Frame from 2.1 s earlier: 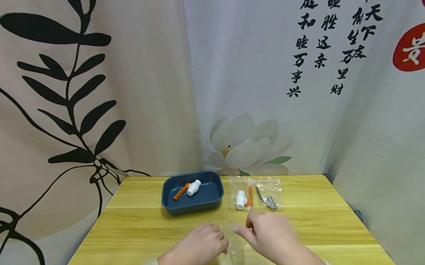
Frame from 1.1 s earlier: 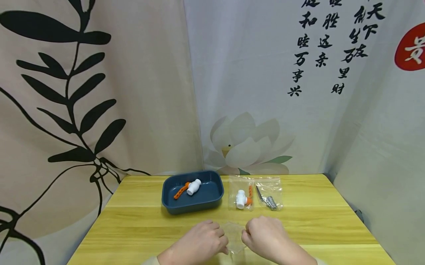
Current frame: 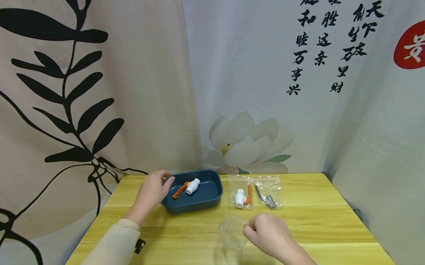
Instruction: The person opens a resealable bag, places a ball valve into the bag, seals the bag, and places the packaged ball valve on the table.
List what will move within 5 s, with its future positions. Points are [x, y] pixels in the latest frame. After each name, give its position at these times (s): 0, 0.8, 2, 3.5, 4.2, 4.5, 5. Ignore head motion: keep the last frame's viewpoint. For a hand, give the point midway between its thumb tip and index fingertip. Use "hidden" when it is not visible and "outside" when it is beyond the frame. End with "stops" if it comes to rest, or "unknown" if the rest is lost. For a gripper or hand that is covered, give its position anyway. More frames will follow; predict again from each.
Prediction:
white ball valve with orange handle: [189, 187] [190, 186] [191, 185] [191, 187] [195, 183] [200, 187] [216, 198]
left hand: [170, 178] [177, 191] [176, 188] [182, 181] [178, 177] [180, 183] [194, 191]

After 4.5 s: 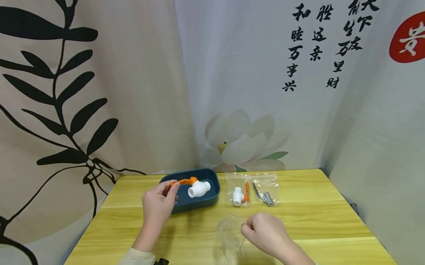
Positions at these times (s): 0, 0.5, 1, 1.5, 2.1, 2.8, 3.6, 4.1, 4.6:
white ball valve with orange handle: [195, 187] [211, 198] [223, 218] [225, 223] [228, 232] [228, 237] [226, 241] [226, 244] [226, 245]
clear resealable plastic bag: [231, 233] [230, 231] [228, 234] [229, 234] [229, 235] [228, 237] [228, 240] stops
left hand: [176, 183] [189, 191] [206, 206] [213, 211] [219, 219] [221, 223] [216, 230] [213, 232] [220, 231]
right hand: [247, 230] [246, 227] [243, 226] [242, 227] [240, 228] [237, 230] [235, 232] [235, 231] [237, 227]

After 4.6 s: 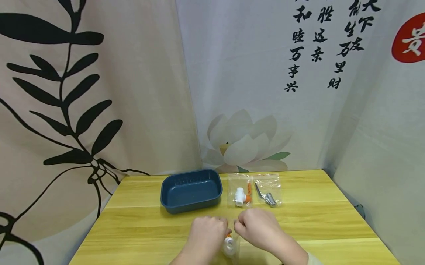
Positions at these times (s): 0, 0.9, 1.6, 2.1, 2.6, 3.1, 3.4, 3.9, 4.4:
left hand: [222, 230] [223, 236] [216, 230] [215, 228] [212, 225] [211, 223] [211, 223] [211, 225] [207, 224]
right hand: [239, 227] [228, 221] [237, 220] [238, 231] [240, 227] stops

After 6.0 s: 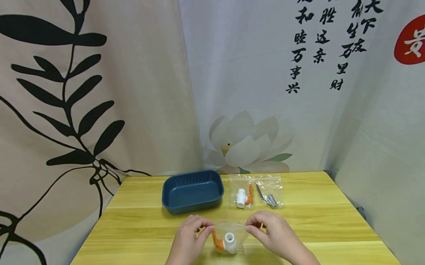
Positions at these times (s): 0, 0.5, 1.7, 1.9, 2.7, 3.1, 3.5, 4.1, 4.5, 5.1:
left hand: [210, 227] [210, 227] [213, 229] [213, 229] [215, 230] [215, 231] [215, 231] [218, 232] stops
right hand: [242, 228] [242, 228] [239, 231] [239, 230] [239, 229] [238, 231] [236, 232] [236, 232] [236, 232] [233, 234]

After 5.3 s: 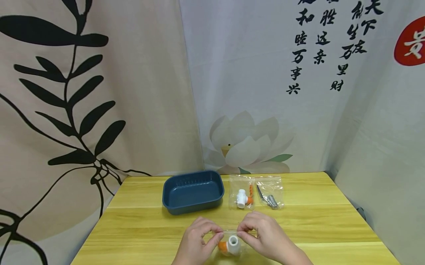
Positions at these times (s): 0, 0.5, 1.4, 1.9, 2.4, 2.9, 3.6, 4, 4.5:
left hand: [220, 233] [221, 233] [224, 234] [225, 236] [220, 233] [215, 230] [213, 229] [211, 229] [210, 227]

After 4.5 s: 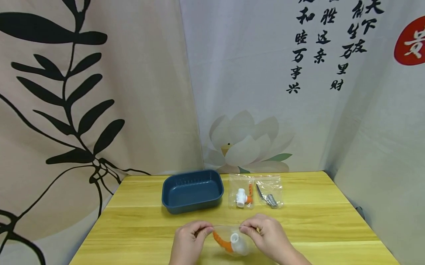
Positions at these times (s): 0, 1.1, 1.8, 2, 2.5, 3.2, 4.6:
white ball valve with orange handle: [233, 244] [258, 231] [261, 234] [263, 234] [273, 235] [299, 229] [301, 207]
clear resealable plastic bag: [232, 240] [257, 228] [260, 231] [262, 231] [272, 231] [299, 224] [302, 201]
left hand: [209, 226] [200, 236] [200, 240] [199, 240] [196, 240] [193, 240] [194, 244]
right hand: [236, 229] [259, 218] [263, 220] [265, 220] [275, 219] [303, 213] [302, 185]

